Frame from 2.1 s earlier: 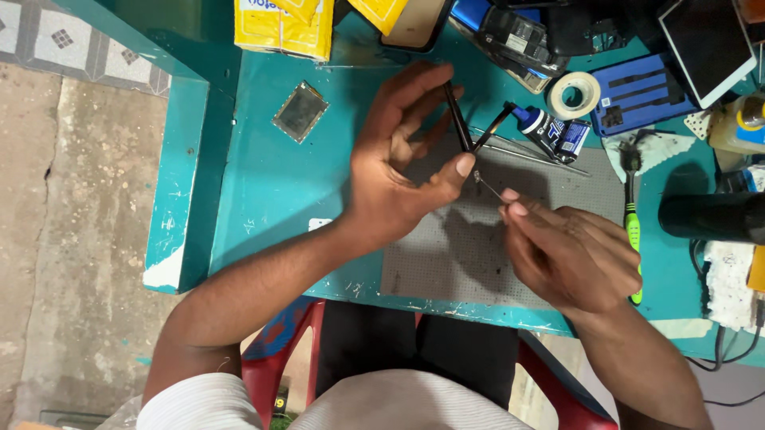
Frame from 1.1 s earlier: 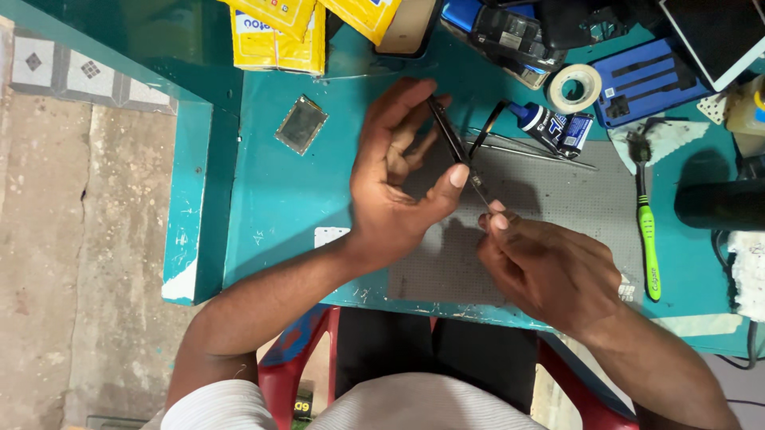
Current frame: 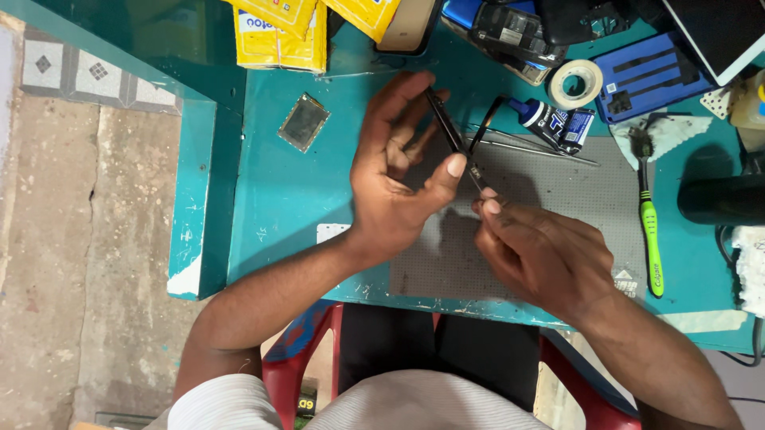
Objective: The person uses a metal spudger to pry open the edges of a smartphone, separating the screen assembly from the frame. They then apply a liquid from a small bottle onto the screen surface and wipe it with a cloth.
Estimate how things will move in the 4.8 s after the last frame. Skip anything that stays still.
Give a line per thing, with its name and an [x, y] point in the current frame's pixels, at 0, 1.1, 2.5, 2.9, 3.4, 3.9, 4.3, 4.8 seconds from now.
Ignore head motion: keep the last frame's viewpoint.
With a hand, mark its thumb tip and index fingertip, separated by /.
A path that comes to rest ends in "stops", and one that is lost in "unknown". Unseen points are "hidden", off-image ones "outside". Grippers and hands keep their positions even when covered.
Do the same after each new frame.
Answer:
black smartphone: [446, 122] [451, 127] [437, 218] [434, 224] [428, 227] [433, 217] stops
slotted silver scalpel blade: hidden hidden [496, 234] [485, 247] [476, 249] stops
thin metal pry blade: [478, 178] [496, 175] hidden hidden hidden hidden hidden hidden
left hand: [460, 164]/[418, 91] [453, 160]/[425, 92] [466, 178]/[473, 153] [467, 203]/[482, 171] [465, 192]/[482, 179] [443, 152]/[464, 143] [526, 71]/[562, 61] unknown
right hand: [485, 213]/[492, 210] [499, 204]/[513, 199] [580, 127]/[571, 131] [528, 131]/[533, 130] [510, 138]/[514, 135] [504, 137]/[509, 135] [514, 136]/[522, 141] [534, 145]/[542, 148]

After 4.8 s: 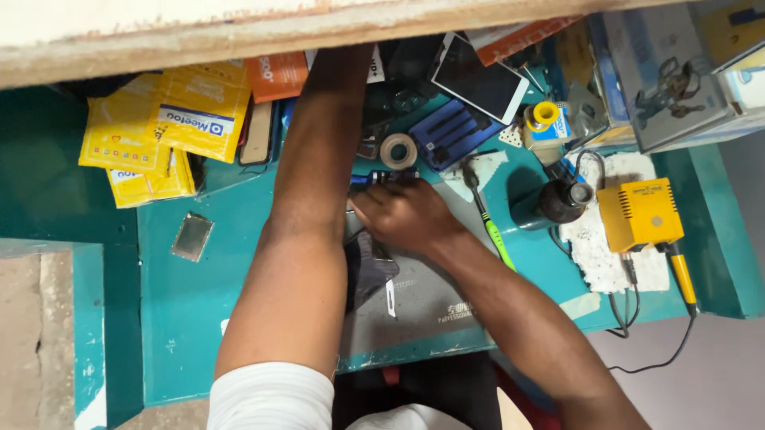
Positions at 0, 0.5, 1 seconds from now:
orange and white Youcon packet: [299, 72] [326, 63] [319, 73]

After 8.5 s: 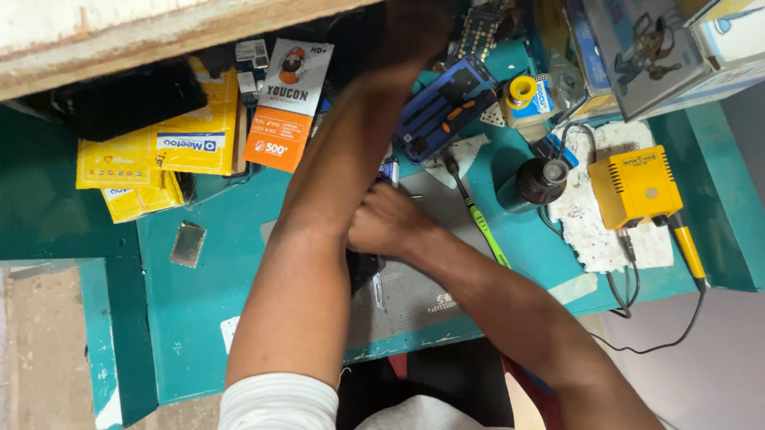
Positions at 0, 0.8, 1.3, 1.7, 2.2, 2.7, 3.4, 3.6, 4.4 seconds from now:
black smartphone: [362, 269] [362, 269] [362, 269] [362, 269] [362, 269] [362, 269] [358, 262] [348, 240] [319, 228]
slotted silver scalpel blade: [378, 290] [378, 290] [378, 290] [378, 290] [378, 290] [378, 290] [378, 290] [361, 275] hidden
black and yellow tempered glass card: hidden hidden hidden hidden hidden hidden [368, 170] [356, 167] [421, 212]
orange and white Youcon packet: [287, 105] [287, 105] [287, 105] [287, 105] hidden hidden hidden [216, 182] [216, 182]
left hand: [446, 12]/[443, 8] [433, 16]/[430, 13] [435, 13]/[433, 11] [437, 13]/[434, 11] [410, 9]/[408, 8] unknown
right hand: [338, 230]/[343, 223] [334, 231]/[347, 230] [337, 237]/[350, 233] [336, 236]/[345, 231] [343, 230]/[333, 221] [341, 182]/[372, 150] [378, 144]/[387, 163] [366, 154]/[373, 152] [382, 221]/[391, 203]

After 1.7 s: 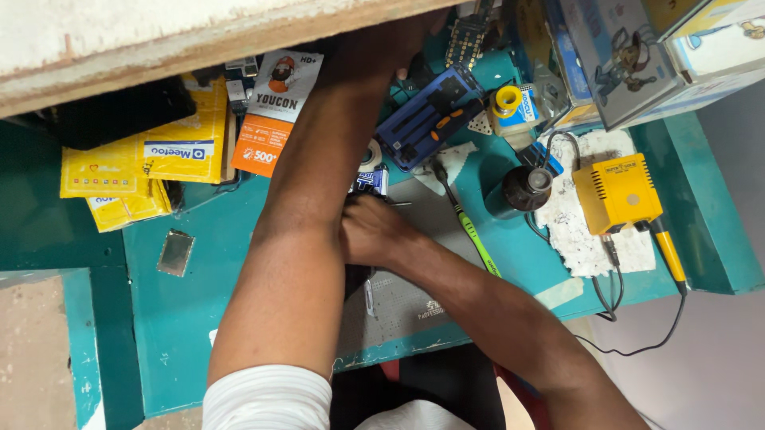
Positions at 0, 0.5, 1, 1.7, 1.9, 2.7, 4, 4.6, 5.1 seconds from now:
black smartphone: [355, 281] [355, 281] [355, 281] [352, 269] [341, 248] [312, 236] [345, 244] [347, 243] [287, 200]
slotted silver scalpel blade: [369, 297] [369, 297] [369, 297] [369, 297] [355, 281] hidden [336, 281] [336, 281] [278, 284]
black and yellow tempered glass card: hidden hidden hidden [340, 190] [325, 187] [362, 229] [321, 206] [326, 198] [326, 166]
orange and white Youcon packet: [275, 111] hidden hidden hidden [248, 177] stops
left hand: [421, 26]/[418, 24] [395, 23]/[392, 22] unknown
right hand: [329, 243]/[339, 238] [337, 237]/[326, 228] [333, 189]/[362, 157] [369, 151]/[378, 170] [356, 161]/[363, 159] [375, 225]/[383, 208] [336, 218]/[346, 215] [346, 214]/[348, 207] [339, 198]/[341, 183]

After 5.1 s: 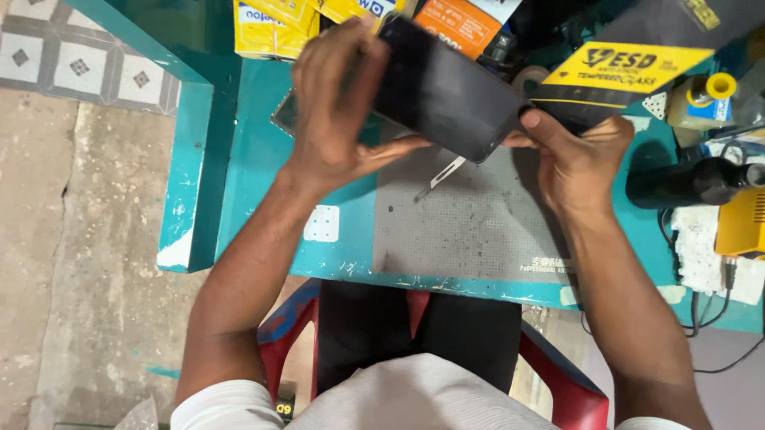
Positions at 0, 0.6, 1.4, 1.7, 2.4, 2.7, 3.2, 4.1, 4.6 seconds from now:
black smartphone: [445, 90] [402, 89] [397, 103] [401, 107] [397, 107] [400, 107] [414, 121] [420, 113] [413, 125]
slotted silver scalpel blade: [446, 173] [372, 173] [363, 177] [364, 177] [359, 175] [371, 171] [368, 185] [362, 163] [353, 172]
black and yellow tempered glass card: [622, 66] [546, 112] [534, 118] [532, 120] [506, 107] [493, 190] stops
dark bottle with white label: [691, 183] [691, 183] [691, 183] [691, 183] [691, 183] [691, 183] [691, 190] [535, 105] [537, 106]
left hand: [426, 152]/[391, 49] [316, 14]/[424, 18] [331, 25]/[416, 53] [341, 31]/[416, 60] [341, 36]/[405, 52] [347, 42]/[408, 22] [366, 54]/[427, 50] [370, 43]/[440, 35] [371, 55]/[438, 55]
right hand: [524, 113]/[532, 98] [491, 146]/[479, 147] [481, 158]/[478, 163] [478, 157]/[475, 163] [482, 141]/[476, 158] [572, 133]/[577, 153] [648, 196]/[718, 194] [550, 137]/[541, 100] [532, 131]/[525, 108]

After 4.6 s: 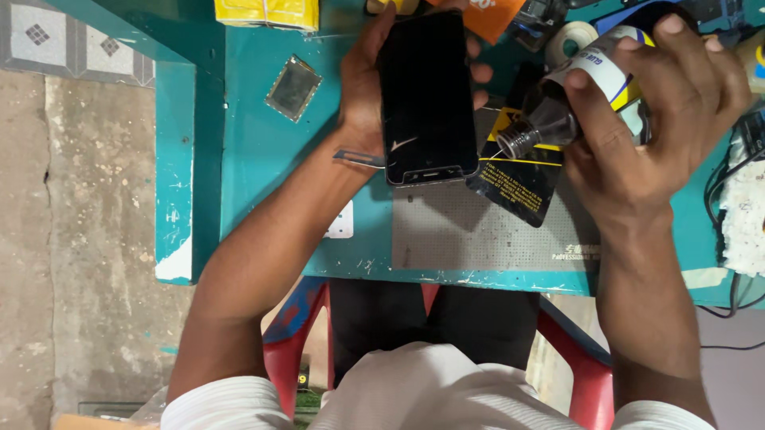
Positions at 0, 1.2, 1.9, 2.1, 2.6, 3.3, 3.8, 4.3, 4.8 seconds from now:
black smartphone: [428, 98] [438, 107] [439, 111] [441, 111] [443, 113] [442, 116] [443, 119] stops
slotted silver scalpel blade: [359, 158] [362, 163] [362, 165] [362, 166] [363, 167] [363, 170] [363, 172] stops
dark bottle with white label: [592, 84] [604, 102] [603, 105] [604, 103] [607, 100] [609, 100] [611, 101] [625, 97] [639, 86]
left hand: [376, 9]/[461, 7] [394, 19]/[478, 43] [400, 17]/[483, 46] [402, 15]/[483, 45] [405, 17]/[485, 42] [404, 22]/[490, 42] [407, 24]/[488, 54] [412, 23]/[492, 54] [405, 26]/[488, 55]
right hand: [574, 106]/[571, 82] [563, 136]/[554, 137] [560, 139]/[549, 141] [561, 136]/[551, 138] [561, 131]/[552, 136] [563, 134]/[553, 139] [564, 134]/[556, 138] [589, 123]/[584, 126] [607, 108]/[612, 80]

